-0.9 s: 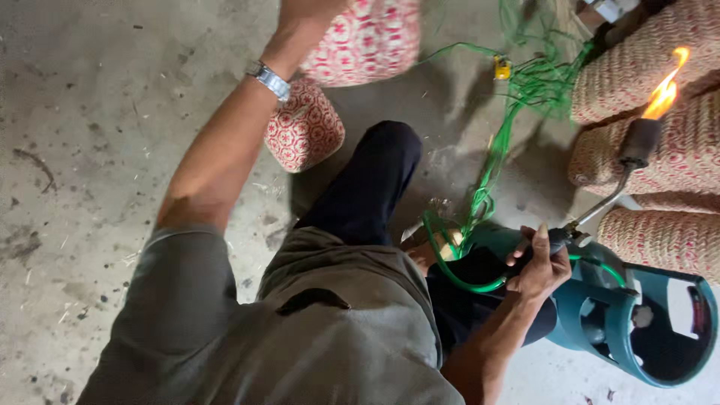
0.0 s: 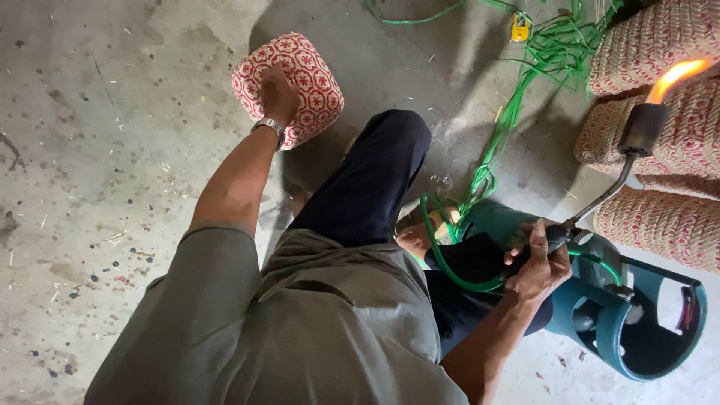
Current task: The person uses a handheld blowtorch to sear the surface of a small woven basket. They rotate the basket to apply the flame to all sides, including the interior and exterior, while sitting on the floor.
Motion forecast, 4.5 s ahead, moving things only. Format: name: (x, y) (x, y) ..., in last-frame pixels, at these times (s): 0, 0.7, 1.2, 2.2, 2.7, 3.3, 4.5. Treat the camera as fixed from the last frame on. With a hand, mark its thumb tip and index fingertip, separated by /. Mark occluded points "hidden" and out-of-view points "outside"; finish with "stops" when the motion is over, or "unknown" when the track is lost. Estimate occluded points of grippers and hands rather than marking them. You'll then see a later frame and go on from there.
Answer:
gas blowtorch: (616, 187) (608, 184) (605, 181) (595, 182) (601, 184) (591, 205) (521, 89)
small red-patterned woven basket: (288, 90) (286, 89) (287, 92) (286, 92) (288, 94) (288, 106) (302, 73)
left hand: (294, 84)/(280, 62) (304, 117)/(304, 85) (289, 99)/(284, 69) (295, 120)/(298, 97) (302, 133)/(270, 85) (306, 135)/(269, 94) (501, 125)/(495, 128)
right hand: (541, 227)/(534, 230) (533, 225)/(527, 228) (530, 229)/(525, 229) (527, 225)/(525, 224) (529, 228)/(525, 229) (532, 242)/(522, 247) (662, 154)/(709, 159)

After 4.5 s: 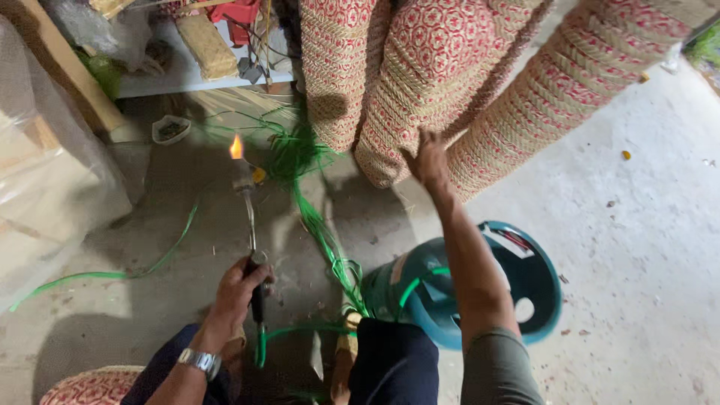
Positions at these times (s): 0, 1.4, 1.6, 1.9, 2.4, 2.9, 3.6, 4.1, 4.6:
gas blowtorch: (251, 231) (257, 223) (256, 219) (257, 216) (259, 212) (257, 212) (327, 235) (427, 238) (428, 276)
left hand: (264, 266)/(269, 265) (263, 259)/(267, 256) (264, 258)/(269, 254) (265, 252)/(269, 249) (267, 249)/(272, 245) (268, 245)/(269, 236) (322, 292)/(322, 271) (335, 318)/(333, 284) (413, 355)/(418, 323)
right hand: (397, 150)/(424, 124) (418, 72)/(437, 42) (410, 81)/(444, 35) (407, 75)/(446, 33) (408, 75)/(443, 33) (309, 212)/(299, 214) (304, 299)/(296, 295) (375, 292)/(373, 293) (363, 324)/(363, 307)

